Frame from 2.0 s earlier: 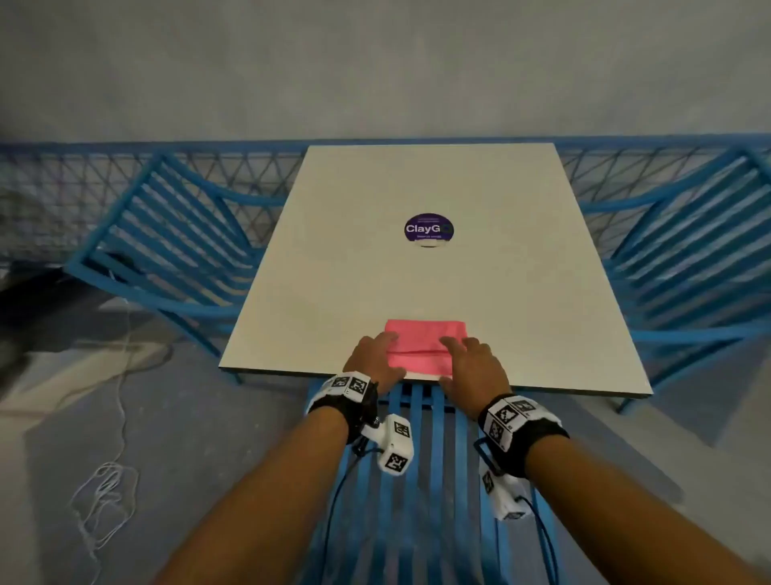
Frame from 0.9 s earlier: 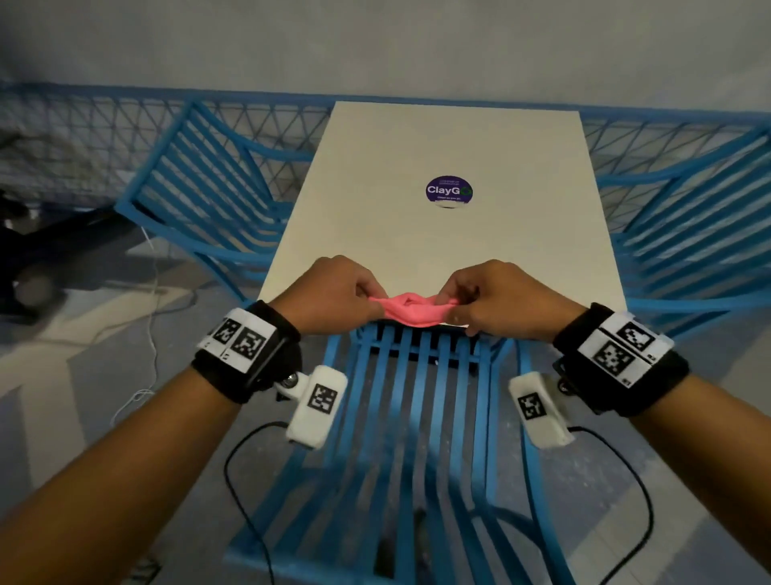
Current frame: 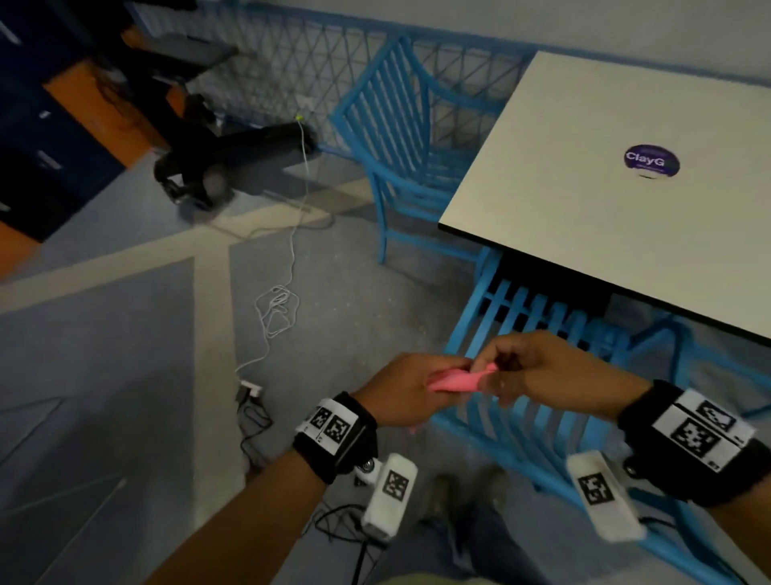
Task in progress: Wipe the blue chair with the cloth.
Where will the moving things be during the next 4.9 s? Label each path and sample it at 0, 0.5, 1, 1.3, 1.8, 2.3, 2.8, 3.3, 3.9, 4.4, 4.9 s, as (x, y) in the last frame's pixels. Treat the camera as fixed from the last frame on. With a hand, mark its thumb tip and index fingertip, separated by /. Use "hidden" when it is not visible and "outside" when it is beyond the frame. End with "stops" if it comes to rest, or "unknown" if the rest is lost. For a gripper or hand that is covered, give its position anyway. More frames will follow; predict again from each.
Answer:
pink cloth: (459, 380) (459, 406) (521, 405) (521, 441) (604, 450) (560, 458) (584, 434) (683, 529) (650, 516) outside outside
left hand: (465, 400)/(473, 369) (451, 412)/(457, 412) (538, 408)/(534, 414) (562, 441)/(519, 450) (644, 462)/(603, 460) (591, 462)/(545, 474) (613, 450)/(566, 454) (677, 534)/(644, 541) (645, 517)/(601, 518) outside outside
right hand: (481, 384)/(475, 380) (520, 414)/(515, 395) (587, 445)/(590, 429) (622, 465)/(624, 448) (631, 497)/(629, 483) (652, 504)/(647, 487) (709, 496)/(704, 531) (766, 554)/(745, 566) outside outside outside

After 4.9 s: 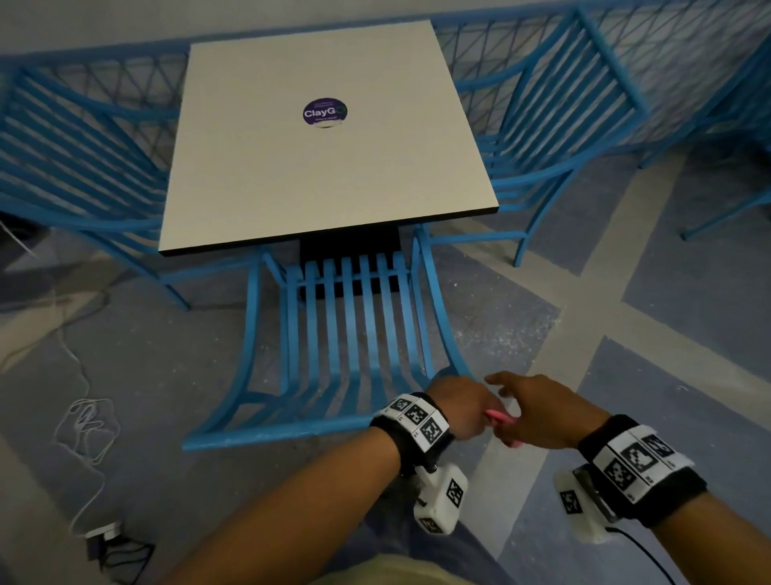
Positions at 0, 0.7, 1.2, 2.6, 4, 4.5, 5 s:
pink cloth: (500, 419) (536, 376) (485, 406) (366, 397) (164, 454) (105, 503) (259, 487)
left hand: (488, 415)/(503, 415) (464, 325)/(458, 319) (352, 369)/(352, 387) (275, 386)/(289, 395) (177, 484)/(188, 412) (134, 496)/(119, 498) (245, 456)/(240, 439)
right hand: (495, 433)/(486, 378) (526, 376)/(547, 392) (474, 442)/(460, 414) (383, 427)/(376, 417) (170, 463)/(158, 465) (162, 436)/(172, 418) (280, 408)/(256, 394)

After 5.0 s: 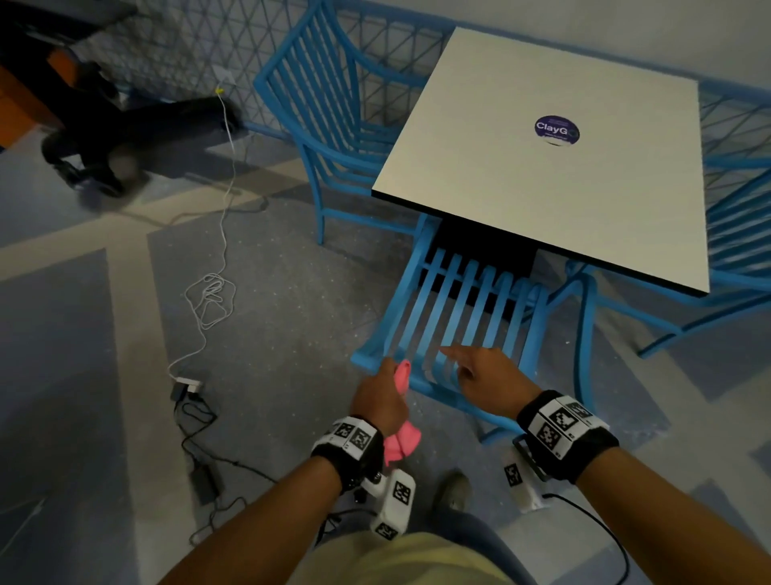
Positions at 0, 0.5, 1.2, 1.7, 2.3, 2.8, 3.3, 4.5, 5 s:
pink cloth: (401, 425) (340, 399) (459, 468) (390, 427) (501, 461) (460, 447) (616, 524) (710, 507) (688, 527)
left hand: (399, 393)/(401, 376) (348, 396)/(338, 370) (467, 437)/(485, 415) (395, 405)/(380, 394) (497, 432)/(489, 431) (464, 439)/(448, 430) (606, 483)/(606, 481) (704, 510)/(717, 511) (709, 503)/(697, 504)
right hand: (465, 370)/(441, 348) (487, 373)/(466, 353) (524, 397)/(511, 376) (539, 403)/(528, 382) (558, 417)/(545, 399) (603, 434)/(591, 414) (661, 466)/(646, 443) outside (765, 443)/(754, 437)

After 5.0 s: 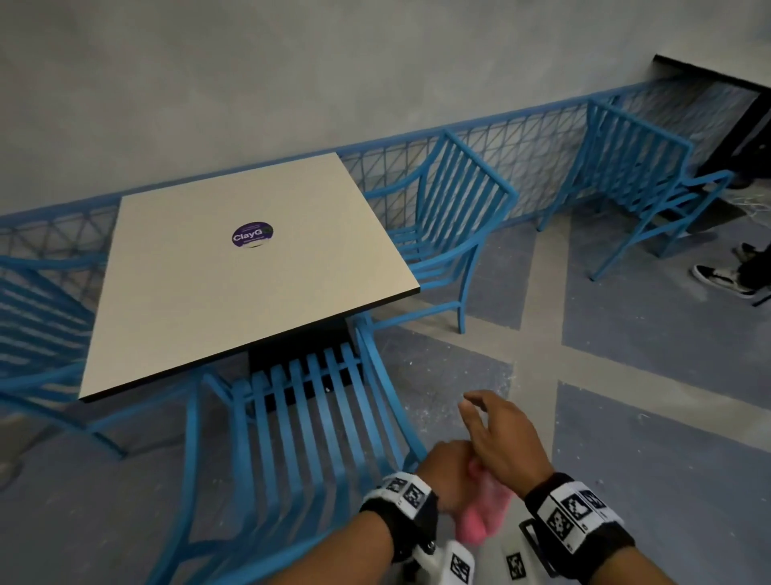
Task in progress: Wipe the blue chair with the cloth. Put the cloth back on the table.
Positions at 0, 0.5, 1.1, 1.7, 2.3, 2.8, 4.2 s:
pink cloth: (482, 509) (176, 488) outside outside outside outside (258, 319)
left hand: (479, 474)/(478, 479) (183, 511)/(183, 490) outside outside outside outside (240, 328)/(244, 330)
right hand: (463, 403)/(465, 397) (380, 408)/(387, 400) (240, 484)/(253, 468) (206, 520)/(217, 506) (205, 526)/(216, 506) (49, 579)/(63, 520) (269, 310)/(281, 306)

